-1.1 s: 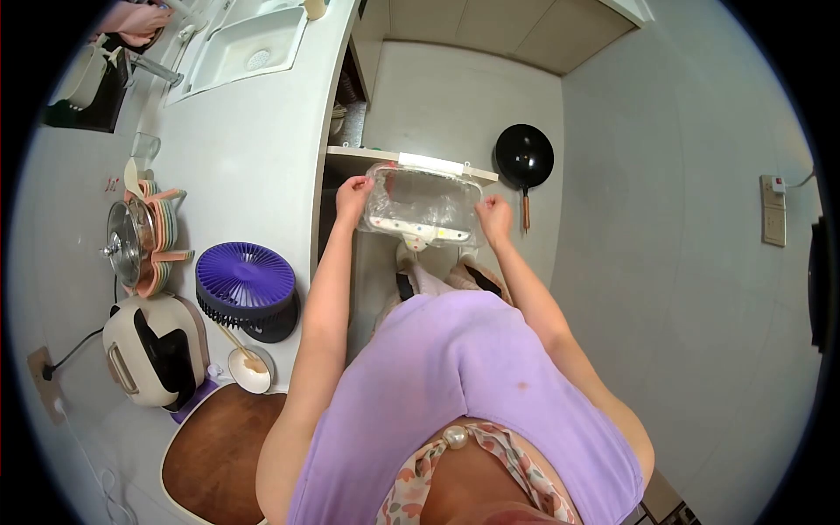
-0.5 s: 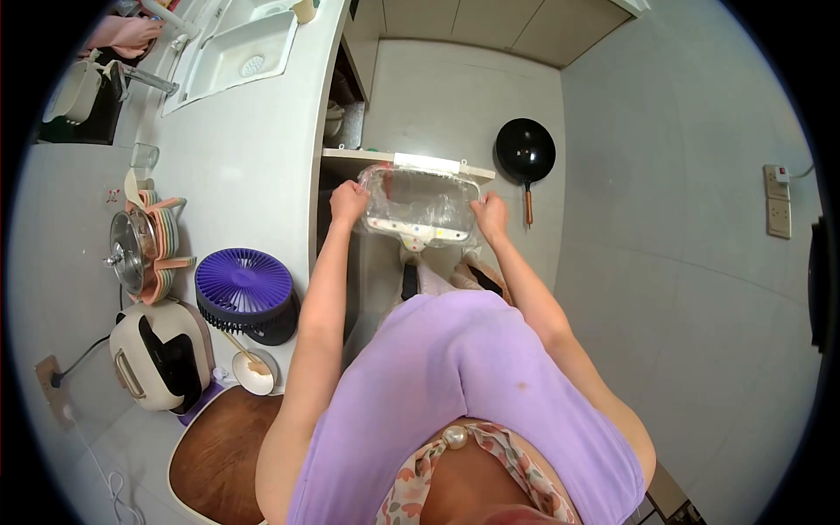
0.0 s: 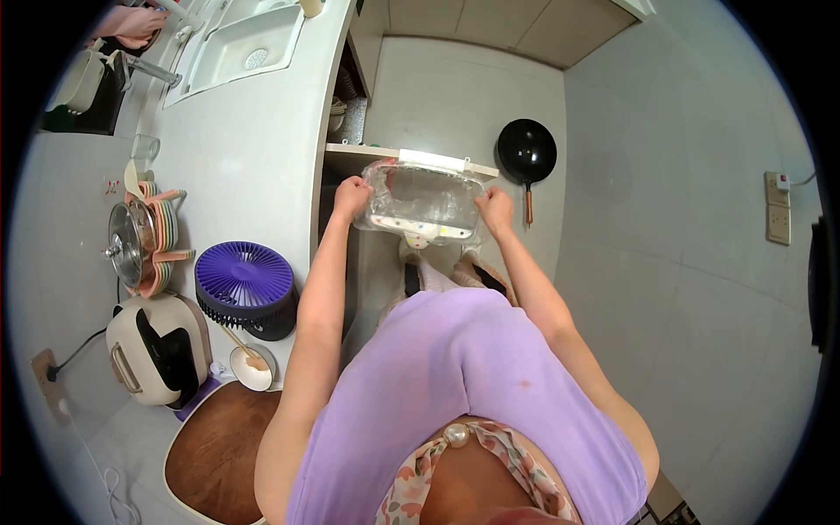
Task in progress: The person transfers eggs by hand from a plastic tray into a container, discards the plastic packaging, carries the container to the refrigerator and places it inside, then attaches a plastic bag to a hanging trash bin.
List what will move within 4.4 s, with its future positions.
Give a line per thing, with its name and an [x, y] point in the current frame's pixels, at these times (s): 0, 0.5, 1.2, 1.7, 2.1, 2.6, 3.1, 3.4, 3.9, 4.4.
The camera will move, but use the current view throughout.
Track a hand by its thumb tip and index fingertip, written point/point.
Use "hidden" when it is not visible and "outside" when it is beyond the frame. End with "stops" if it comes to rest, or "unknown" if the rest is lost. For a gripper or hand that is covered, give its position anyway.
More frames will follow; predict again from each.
left hand: [370, 189]/[365, 192] [367, 178]/[364, 191] [353, 176]/[362, 182] [352, 168]/[360, 179] [352, 169]/[360, 176] [351, 170]/[362, 179] [359, 175]/[363, 175] [358, 174]/[364, 182] [355, 169]/[365, 181] [356, 166]/[364, 173]
right hand: [478, 199]/[487, 201] [483, 200]/[492, 202] [486, 205]/[489, 208] [495, 192]/[489, 198] [495, 187]/[495, 201] [495, 196]/[493, 201] [487, 211]/[492, 204] [482, 217]/[490, 204] [492, 189]/[492, 202] [490, 178]/[490, 190]

